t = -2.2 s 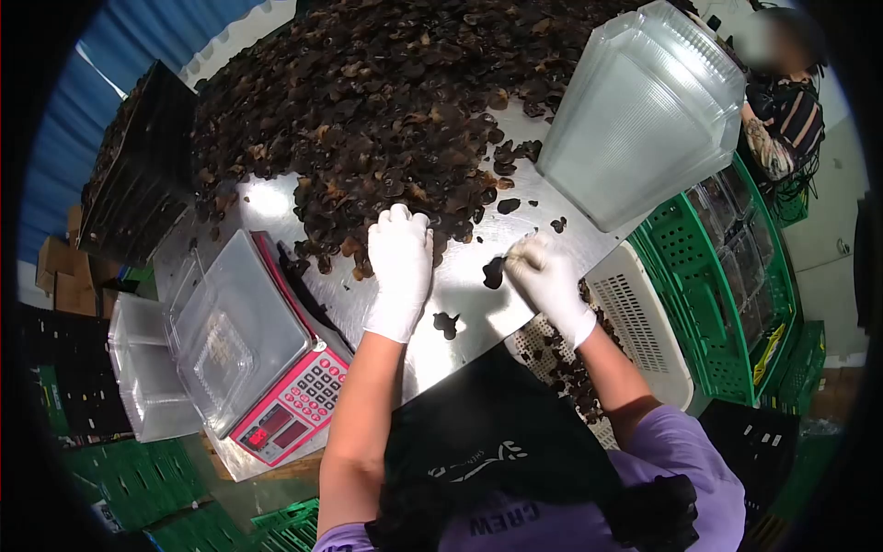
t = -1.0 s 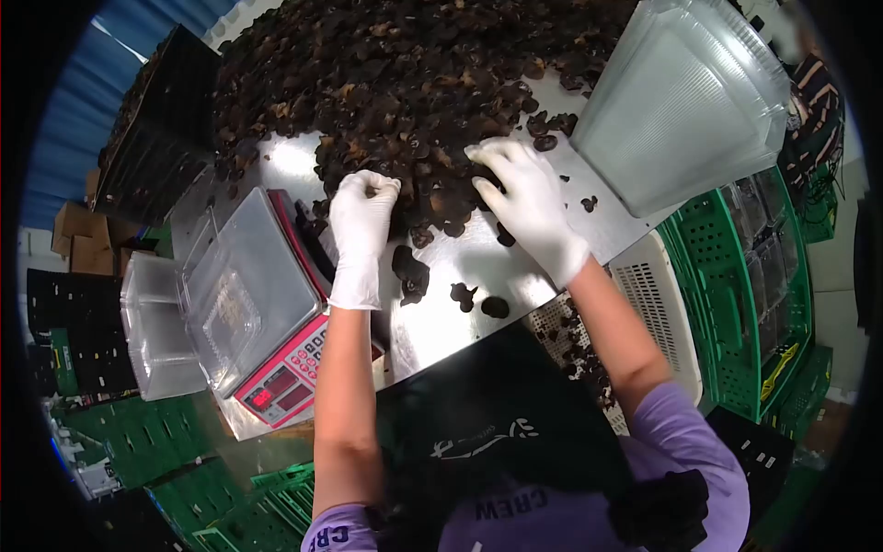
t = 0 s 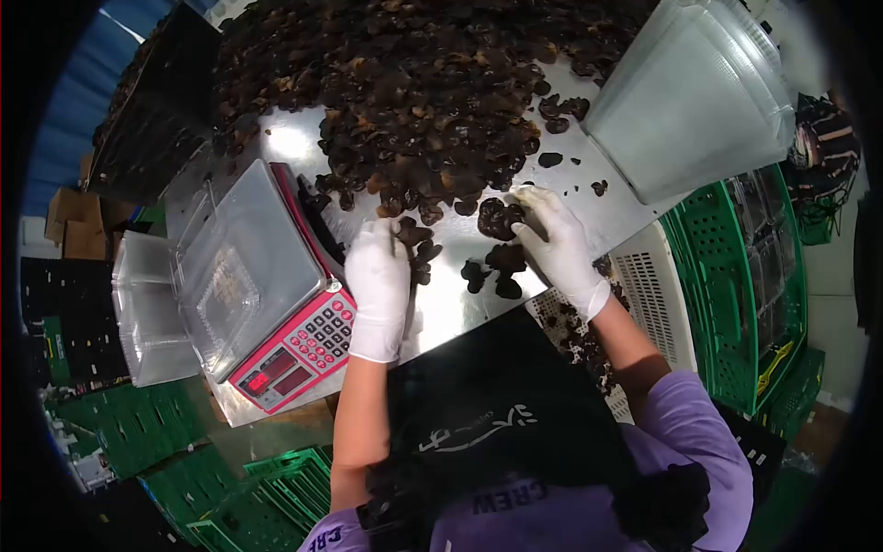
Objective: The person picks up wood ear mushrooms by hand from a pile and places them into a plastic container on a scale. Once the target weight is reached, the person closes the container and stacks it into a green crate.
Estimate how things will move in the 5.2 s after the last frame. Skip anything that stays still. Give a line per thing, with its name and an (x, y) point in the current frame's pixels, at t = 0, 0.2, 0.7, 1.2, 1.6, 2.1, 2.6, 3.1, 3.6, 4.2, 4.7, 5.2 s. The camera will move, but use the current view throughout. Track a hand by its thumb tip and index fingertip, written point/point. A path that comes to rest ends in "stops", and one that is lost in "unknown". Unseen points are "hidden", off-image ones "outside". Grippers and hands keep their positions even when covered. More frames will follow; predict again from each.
handful of wood ear mushrooms: hidden hidden hidden hidden (485, 252) (485, 252) (485, 252) (485, 252) (485, 252) (495, 251) (484, 251) (498, 233)
left hand: (393, 242)/(392, 226) (399, 246)/(395, 225) (412, 233)/(398, 219) (481, 306)/(419, 242) (440, 209)/(403, 175) (417, 235)/(413, 215) (436, 187)/(424, 185) (429, 219)/(432, 207) (563, 314)/(565, 294) (475, 305)/(424, 220) (473, 302)/(427, 208) (474, 273)/(462, 274)
right hand: (518, 228)/(519, 194) (578, 223)/(576, 202) (555, 226)/(551, 211) (489, 252)/(485, 231) (535, 199)/(536, 186) (481, 194)/(469, 175) (537, 204)/(529, 187) (480, 207)/(469, 191) (561, 198)/(554, 186) (523, 234)/(526, 211) (500, 291)/(501, 206) (519, 259)/(522, 183)

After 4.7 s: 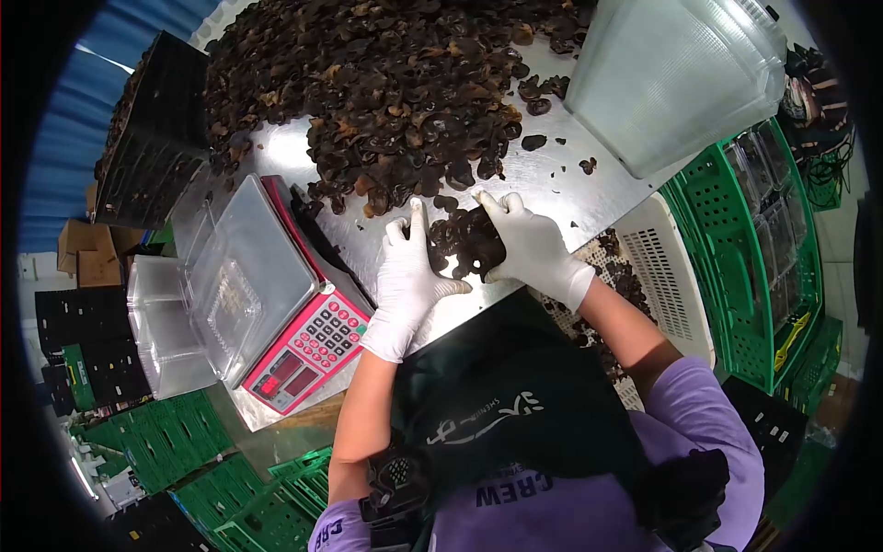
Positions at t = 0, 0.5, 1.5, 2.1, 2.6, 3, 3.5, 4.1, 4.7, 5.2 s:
handful of wood ear mushrooms: (466, 241) (480, 222) (503, 218) (450, 219) (448, 221) (311, 261) (222, 308) stops
left hand: (466, 293)/(411, 204) (462, 263)/(450, 265) (437, 223)/(428, 226) (442, 262)/(395, 180) (454, 235)/(431, 199) (316, 276)/(287, 232) (224, 329)/(192, 305) (413, 263)/(393, 231) (408, 233)/(398, 206) (433, 278)/(418, 237)
right hand: (492, 279)/(484, 194) (510, 246)/(504, 169) (529, 248)/(515, 185) (482, 259)/(461, 182) (462, 236)/(447, 186) (330, 268)/(293, 221) (226, 282)/(198, 244) (507, 204)/(488, 174) (505, 204)/(506, 164) (471, 275)/(450, 257)

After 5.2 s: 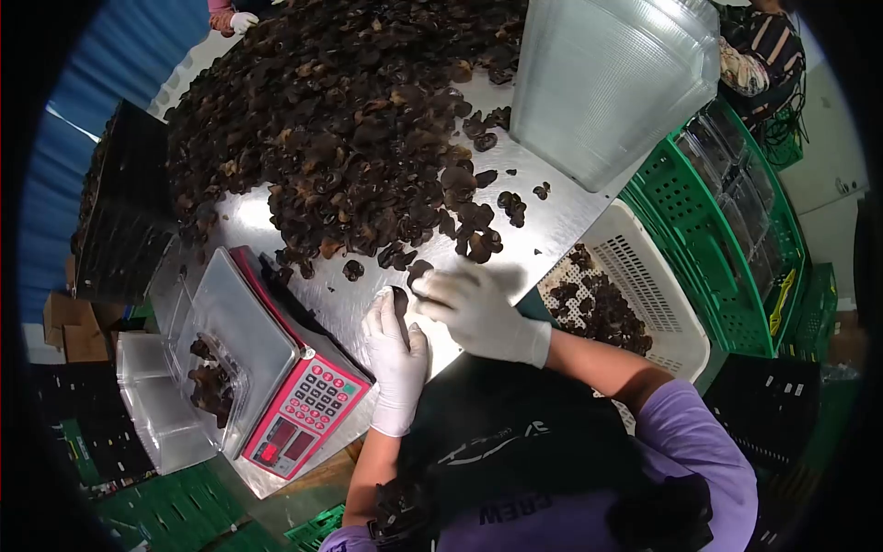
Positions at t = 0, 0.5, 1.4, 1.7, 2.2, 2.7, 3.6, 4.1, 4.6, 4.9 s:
handful of wood ear mushrooms: hidden (441, 289) (441, 289) (441, 289) (439, 287) (437, 282) (369, 305) (217, 378) (210, 386) (210, 386)
left hand: (408, 328)/(387, 291) (406, 318)/(378, 290) (405, 229)/(385, 218) (376, 286)/(366, 275) (435, 343)/(364, 270) (444, 322)/(401, 256) (342, 345)/(308, 316) (223, 407)/(183, 391) (186, 417)/(164, 400) (194, 442)/(184, 423)
right hand: (444, 319)/(420, 305) (470, 199)/(481, 184) (484, 303)/(485, 257) (509, 214)/(512, 190) (480, 318)/(485, 241) (460, 305)/(446, 236) (357, 339)/(306, 312) (223, 390)/(179, 361) (215, 351)/(192, 340) (396, 253)/(380, 216)

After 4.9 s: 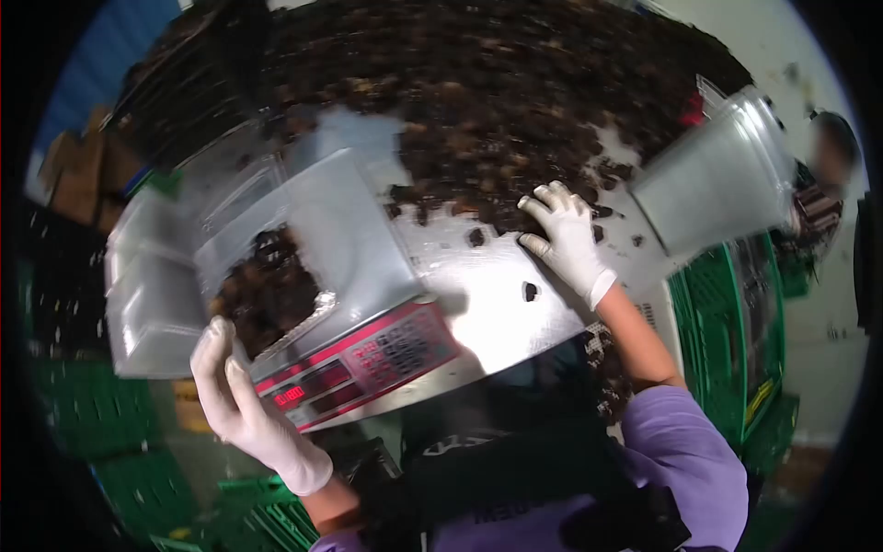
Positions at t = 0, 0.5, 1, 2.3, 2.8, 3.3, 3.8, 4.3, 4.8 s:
small clump of wood ear mushrooms: hidden hidden hidden (204, 311) (110, 322) (132, 329) stops
brown wood ear mushroom piece: hidden hidden hidden hidden hidden hidden (200, 328) (131, 311) (136, 286)
left hand: (232, 358)/(225, 328) (542, 250)/(538, 227) (513, 225)/(503, 204) (213, 306)/(196, 284) (85, 296)/(103, 278) (163, 321)/(146, 305) (199, 343)/(180, 324) (119, 310)/(101, 300) (182, 304)/(168, 283)
right hand: (527, 239)/(528, 202) (595, 262)/(600, 238) (563, 257)/(563, 237) (304, 249)/(278, 219) (219, 311)/(178, 230) (296, 314)/(260, 245) (352, 278)/(330, 234) (366, 291)/(340, 256) (338, 302)/(316, 295)

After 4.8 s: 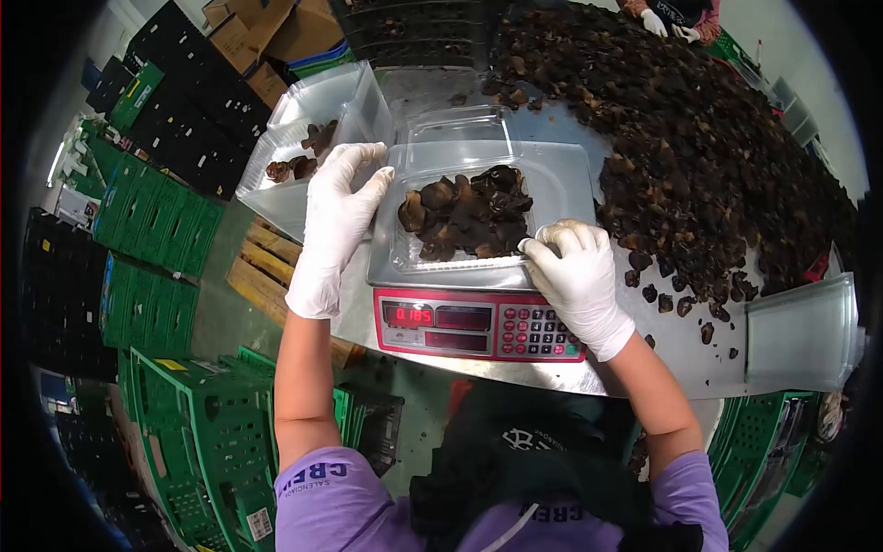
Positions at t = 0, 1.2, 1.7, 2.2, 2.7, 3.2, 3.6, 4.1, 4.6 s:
clear plastic clamshell container: (462, 204) (512, 221) (519, 222) (519, 222) (519, 222) (519, 222) (519, 222) (511, 224) (504, 223)
handful of wood ear mushrooms: (466, 215) (520, 239) (521, 236) (521, 236) (521, 236) (521, 236) (521, 236) (515, 239) (512, 238)
left hand: (385, 177)/(380, 151) (464, 271)/(464, 248) (440, 271)/(441, 243) (348, 259)/(304, 226) (282, 289)/(273, 292) (276, 297)/(263, 306) (310, 317)/(291, 314) (295, 299)/(278, 274) (409, 171)/(411, 168)
right hand: (535, 263)/(530, 246) (687, 259)/(693, 245) (661, 238)/(666, 237) (675, 201)/(676, 196) (669, 179)/(662, 147) (641, 165)/(631, 143) (639, 210)/(630, 166) (568, 216)/(560, 189) (568, 262)/(570, 214)

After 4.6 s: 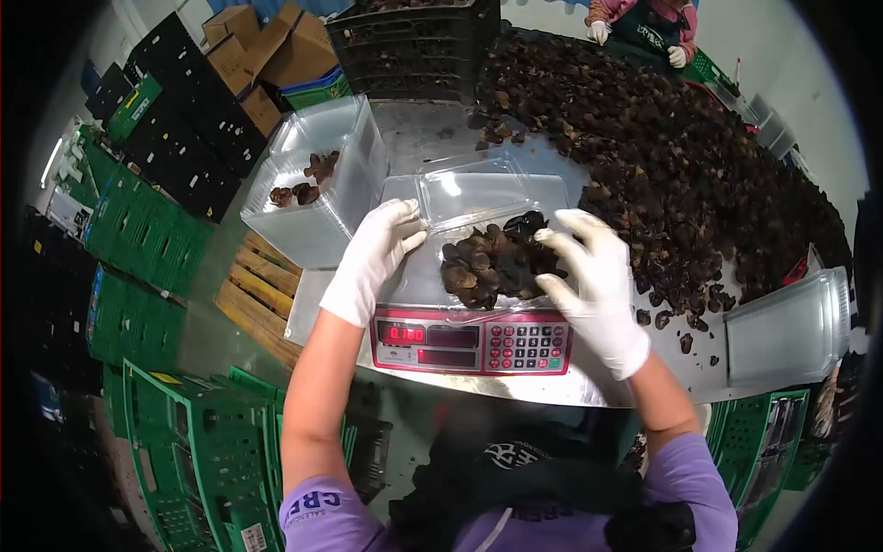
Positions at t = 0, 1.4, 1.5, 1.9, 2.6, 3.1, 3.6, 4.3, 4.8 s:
clear plastic clamshell container: (490, 248) (376, 296) (178, 365) (169, 472) hidden hidden hidden hidden hidden
clear plastic clamshell container: (305, 172) (305, 172) (305, 172) (305, 172) (305, 172) (307, 167) (308, 162) (360, 105) (507, 243)
handful of wood ear mushrooms: (497, 262) (384, 299) (180, 369) (173, 474) hidden hidden hidden hidden hidden
small clump of wood ear mushrooms: (294, 195) (294, 195) (294, 195) (294, 195) (294, 195) hidden hidden hidden (509, 272)
brown wood ear mushroom piece: (322, 166) (322, 166) (322, 166) (322, 166) (322, 166) (322, 165) (322, 164) (437, 205) (533, 245)
left hand: (404, 201)/(405, 198) (280, 402)/(275, 366) (159, 465)/(145, 437) (166, 518)/(167, 511) outside (151, 509)/(145, 502) (294, 220)/(303, 202) (349, 182)/(359, 171) (509, 322)/(519, 299)
right hand: (547, 279)/(548, 237) (463, 389)/(460, 327) (394, 428)/(371, 388) (421, 403)/(420, 401) (434, 378)/(437, 382) (409, 425)/(402, 422) (542, 422)/(533, 410) (600, 408)/(599, 398) (628, 363)/(634, 350)

